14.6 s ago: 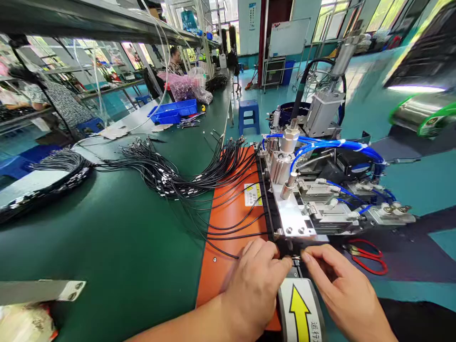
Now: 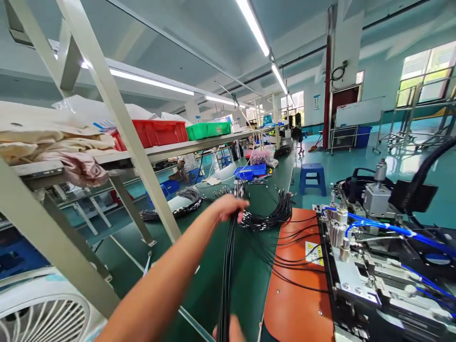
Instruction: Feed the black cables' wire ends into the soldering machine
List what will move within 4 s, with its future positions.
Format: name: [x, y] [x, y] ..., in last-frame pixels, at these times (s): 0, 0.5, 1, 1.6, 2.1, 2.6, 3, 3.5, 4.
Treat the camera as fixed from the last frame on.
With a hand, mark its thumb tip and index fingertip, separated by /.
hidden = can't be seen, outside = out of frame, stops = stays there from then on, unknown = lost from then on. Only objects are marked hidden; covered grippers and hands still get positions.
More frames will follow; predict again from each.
bundle of black cables: [231, 237] [226, 255] [221, 260] [222, 260] [221, 256] [219, 246] [220, 253] [218, 246] [218, 246]
clear plastic tie: hidden hidden [224, 247] [224, 247] [222, 246] [228, 247] [230, 260] [235, 248] [249, 263]
left hand: [250, 188]/[250, 191] [234, 253]/[231, 241] [220, 239]/[219, 244] [222, 244]/[224, 245] [221, 246]/[223, 249] [223, 242]/[225, 241] [220, 242]/[223, 247] [242, 256]/[240, 241] [254, 258]/[260, 264]

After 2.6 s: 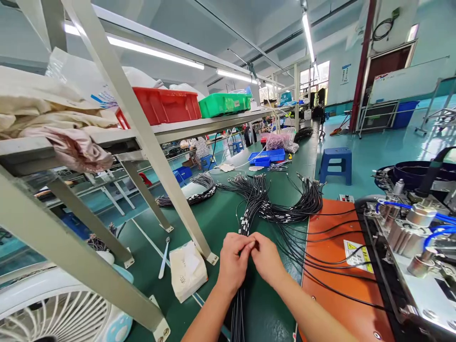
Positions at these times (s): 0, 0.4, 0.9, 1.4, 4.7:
bundle of black cables: [242, 242] [242, 249] [240, 243] [240, 243] [230, 205]
clear plastic tie: [252, 243] [253, 255] [265, 249] [291, 277] hidden
left hand: [247, 239]/[249, 237] [242, 236]/[245, 242] [278, 264]/[271, 241] [302, 275]/[310, 282] [244, 157]/[242, 159]
right hand: [244, 240]/[244, 241] [252, 248]/[253, 251] [270, 235]/[268, 240] [294, 297]/[281, 299] unknown

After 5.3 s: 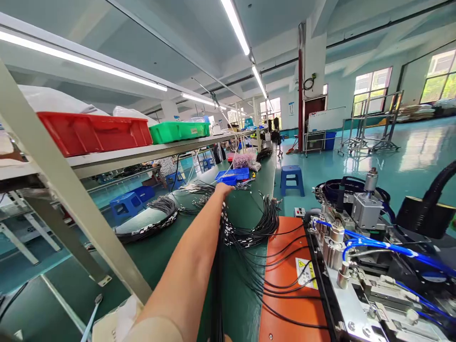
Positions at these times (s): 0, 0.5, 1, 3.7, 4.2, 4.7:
bundle of black cables: [222, 233] [225, 279] [223, 285] [248, 259] stops
left hand: [235, 183]/[230, 181] [222, 278]/[228, 294] outside/[228, 322] outside outside outside

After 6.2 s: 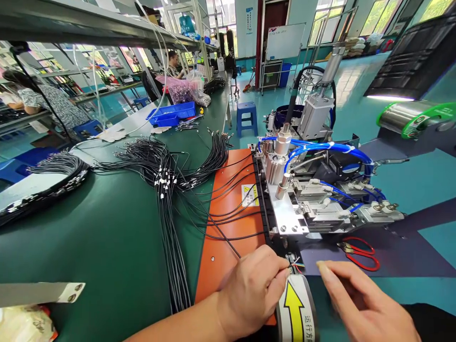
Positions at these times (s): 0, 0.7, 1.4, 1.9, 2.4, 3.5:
left hand: [287, 275]/[293, 273] [293, 284]/[296, 285] [288, 275]/[294, 274] [289, 276]/[293, 276] [290, 278]/[295, 277] [286, 271]/[291, 271]
right hand: [320, 276]/[318, 270] [297, 262]/[304, 284] [304, 265]/[294, 265] [303, 268]/[300, 280] [304, 263]/[301, 278] [293, 264]/[290, 266]

